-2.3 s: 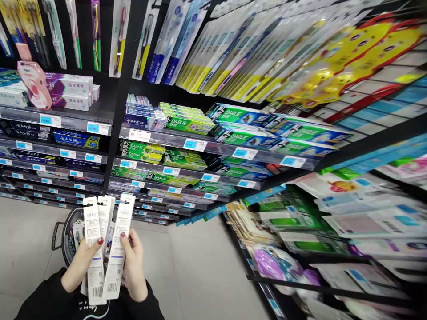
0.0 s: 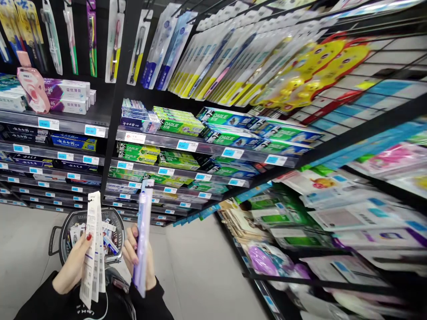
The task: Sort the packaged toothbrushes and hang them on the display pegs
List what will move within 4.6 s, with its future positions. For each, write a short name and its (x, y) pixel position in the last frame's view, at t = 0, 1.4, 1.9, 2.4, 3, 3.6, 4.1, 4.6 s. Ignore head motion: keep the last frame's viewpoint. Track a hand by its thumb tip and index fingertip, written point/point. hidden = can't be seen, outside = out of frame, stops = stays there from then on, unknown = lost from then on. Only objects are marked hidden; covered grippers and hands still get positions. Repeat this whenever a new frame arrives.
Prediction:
bunch of packaged toothbrushes: (93, 250) (93, 250) (93, 253) (99, 258) (96, 248) (100, 254) (101, 255) (103, 256)
purple toothbrush pack: (143, 238) (147, 257) (124, 247) (101, 259) hidden hidden hidden hidden
green toothbrush pack: hidden hidden hidden hidden (156, 256) (119, 255) hidden hidden
left hand: (93, 234)/(95, 227) (98, 237)/(101, 227) (97, 241)/(104, 232) (108, 249)/(115, 241) (103, 242)/(101, 227) (107, 250)/(108, 230) (103, 265)/(110, 236) (107, 262)/(112, 237)
right hand: (136, 229)/(134, 240) (133, 231)/(131, 233) (131, 226)/(130, 236) (122, 237)/(118, 232) (144, 227)/(145, 228) (122, 233)/(121, 232) (110, 242)/(112, 234) (95, 247)/(102, 235)

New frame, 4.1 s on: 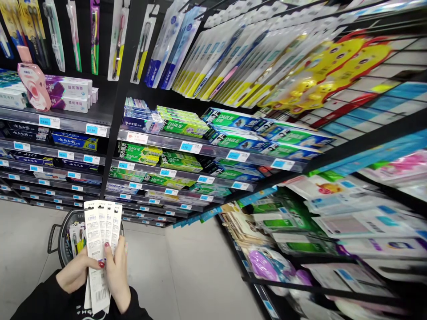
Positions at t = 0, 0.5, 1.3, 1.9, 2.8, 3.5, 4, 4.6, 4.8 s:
bunch of packaged toothbrushes: (99, 256) (101, 258) (100, 256) (92, 249) (102, 246) (99, 251) (92, 236) (93, 236) (96, 241)
purple toothbrush pack: hidden hidden hidden hidden hidden (110, 256) (132, 229) (120, 239) (111, 244)
left hand: (100, 266)/(109, 237) (105, 263)/(111, 238) (100, 279)/(111, 239) (99, 247)/(105, 228) (106, 251)/(109, 242) (107, 276)/(114, 240) (96, 236)/(100, 228) (96, 235)/(103, 229) (99, 240)/(106, 233)
right hand: (109, 243)/(111, 235) (93, 248)/(101, 236) (106, 244)/(109, 231) (131, 228)/(124, 232) (96, 243)/(105, 233) (113, 237)/(108, 236) (140, 211)/(137, 214) (125, 221)/(123, 228) (117, 224)/(114, 231)

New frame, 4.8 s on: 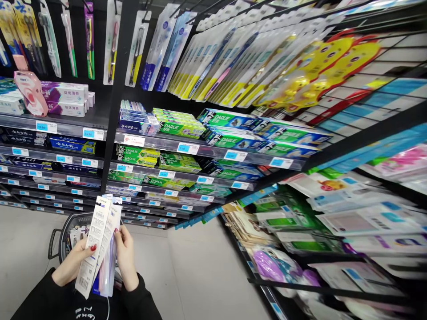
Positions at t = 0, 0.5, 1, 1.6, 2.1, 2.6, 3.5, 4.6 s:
bunch of packaged toothbrushes: (94, 246) (100, 240) (100, 228) (98, 248) (91, 234) (97, 236) (102, 237) (96, 234)
green toothbrush pack: hidden hidden hidden (113, 250) (124, 234) (126, 230) hidden hidden
left hand: (97, 246)/(105, 238) (102, 237)/(109, 236) (108, 247)/(108, 225) (106, 260)/(111, 227) (97, 239)/(99, 221) (98, 247)/(103, 228) (107, 247)/(110, 232) (98, 229)/(81, 207)
right hand: (115, 228)/(113, 235) (117, 221)/(112, 221) (107, 227)/(112, 219) (119, 222)/(114, 225) (131, 210)/(129, 217) (134, 215)/(133, 217) (107, 233)/(107, 232) (110, 215)/(102, 211)

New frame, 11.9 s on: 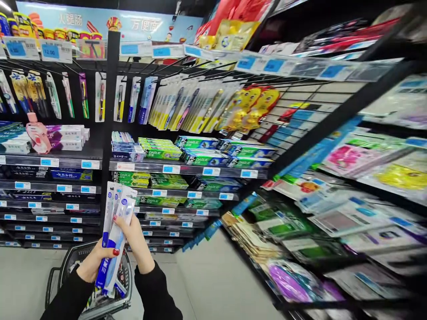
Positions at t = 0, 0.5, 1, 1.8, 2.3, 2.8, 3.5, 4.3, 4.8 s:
bunch of blue-and-white toothbrush packs: (115, 238) (124, 267) (127, 271) (137, 258) (148, 267) (145, 265) (138, 261) (144, 264) (143, 264)
left hand: (119, 251)/(118, 242) (119, 270)/(122, 264) (125, 279)/(123, 276) (146, 276)/(153, 273) (149, 292)/(151, 266) (153, 282)/(144, 256) (148, 271)/(148, 264) (147, 272)/(150, 266) (149, 273)/(149, 261)
right hand: (114, 216)/(117, 207) (131, 250)/(132, 241) (139, 249)/(137, 236) (183, 242)/(181, 242) (165, 240)/(166, 244) (154, 263)/(158, 260) (188, 251)/(181, 247) (161, 253)/(159, 252) (156, 260)/(158, 242)

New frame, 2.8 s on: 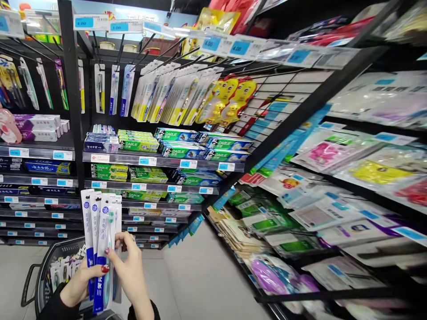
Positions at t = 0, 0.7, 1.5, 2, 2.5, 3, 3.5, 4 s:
bunch of blue-and-white toothbrush packs: (102, 251) (95, 247) (100, 249) (100, 249) (102, 249) (93, 246) (99, 249) (101, 251)
left hand: (107, 266)/(107, 243) (102, 255)/(106, 249) (101, 256)/(107, 251) (104, 258)/(109, 247) (105, 263)/(111, 253) (99, 261)/(107, 252) (100, 266)/(109, 257) (103, 270)/(114, 256)
right hand: (110, 247)/(114, 245) (146, 236)/(140, 233) (118, 238)/(119, 238) (113, 245)/(119, 228) (107, 241)/(110, 243) (145, 230)/(143, 228) (121, 236)/(119, 235) (119, 246)/(118, 232)

